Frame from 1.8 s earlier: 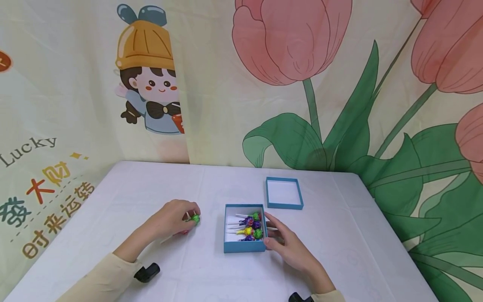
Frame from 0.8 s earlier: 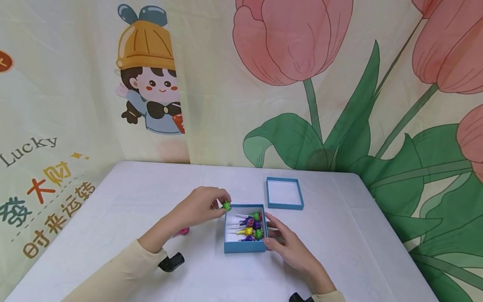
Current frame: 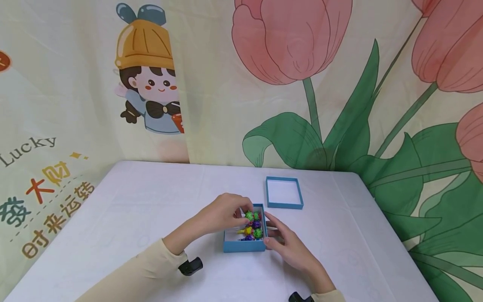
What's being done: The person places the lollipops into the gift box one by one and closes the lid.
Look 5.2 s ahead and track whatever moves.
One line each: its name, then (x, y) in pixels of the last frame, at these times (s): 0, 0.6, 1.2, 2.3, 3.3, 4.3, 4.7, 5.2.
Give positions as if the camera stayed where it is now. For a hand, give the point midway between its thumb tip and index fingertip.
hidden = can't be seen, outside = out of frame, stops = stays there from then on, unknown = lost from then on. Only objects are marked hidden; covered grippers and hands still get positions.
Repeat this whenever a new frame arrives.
green lollipop: (249, 216) (250, 224) (250, 229) stops
left hand: (239, 217) (240, 224) (239, 229) (236, 226) (186, 211) (175, 226) stops

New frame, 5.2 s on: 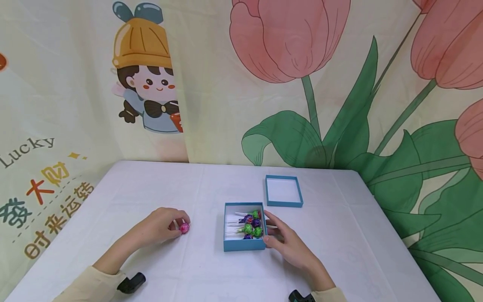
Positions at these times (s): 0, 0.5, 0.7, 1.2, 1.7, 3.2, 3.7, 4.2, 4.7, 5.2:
pink lollipop: (184, 227) (192, 223) (198, 220) (216, 213) (236, 211) (247, 231) (246, 233) stops
left hand: (174, 226) (183, 223) (188, 220) (206, 213) (225, 212) (235, 229) (234, 232) (233, 234) (234, 229) (242, 201)
right hand: (250, 220) (250, 220) (250, 220) (250, 220) (250, 220) (250, 221) (250, 221) (250, 221) (250, 220) (266, 197)

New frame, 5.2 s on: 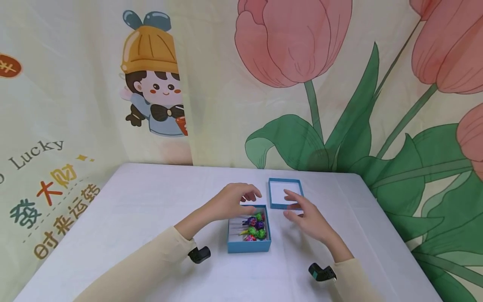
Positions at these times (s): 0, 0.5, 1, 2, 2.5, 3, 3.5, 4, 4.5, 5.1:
blue gift box lid: (287, 194) (287, 194) (286, 194) (278, 194) (270, 190) (264, 180) (260, 179) (258, 187) (252, 196) (251, 200)
left hand: (246, 203) (249, 189) (250, 188) (248, 193) (243, 190) (237, 180) (230, 179) (227, 187) (222, 195) (220, 197)
right hand: (270, 199) (283, 186) (288, 192) (280, 196) (274, 192) (269, 182) (266, 183) (265, 191) (261, 197) (259, 198)

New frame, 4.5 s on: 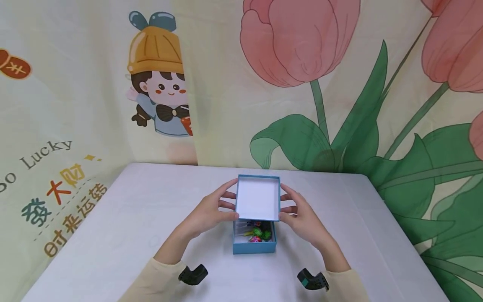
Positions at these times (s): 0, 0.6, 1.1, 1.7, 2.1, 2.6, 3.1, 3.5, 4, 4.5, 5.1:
blue gift box lid: (257, 197) (256, 201) (256, 202) (254, 206) (254, 206) (256, 200) (256, 198) (256, 196) stops

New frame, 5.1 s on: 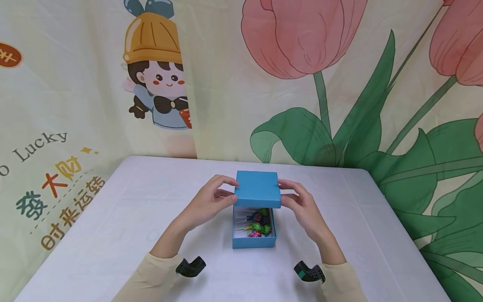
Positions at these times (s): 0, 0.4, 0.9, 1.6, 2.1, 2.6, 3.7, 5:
blue gift box lid: (257, 189) (258, 190) (257, 194) (256, 204) (256, 210) (254, 214) (254, 218) hidden
left hand: (227, 190) (228, 189) (226, 193) (225, 203) (224, 207) (222, 211) (222, 215) unknown
right hand: (266, 187) (267, 187) (266, 192) (264, 200) (263, 205) (261, 209) (260, 214) unknown

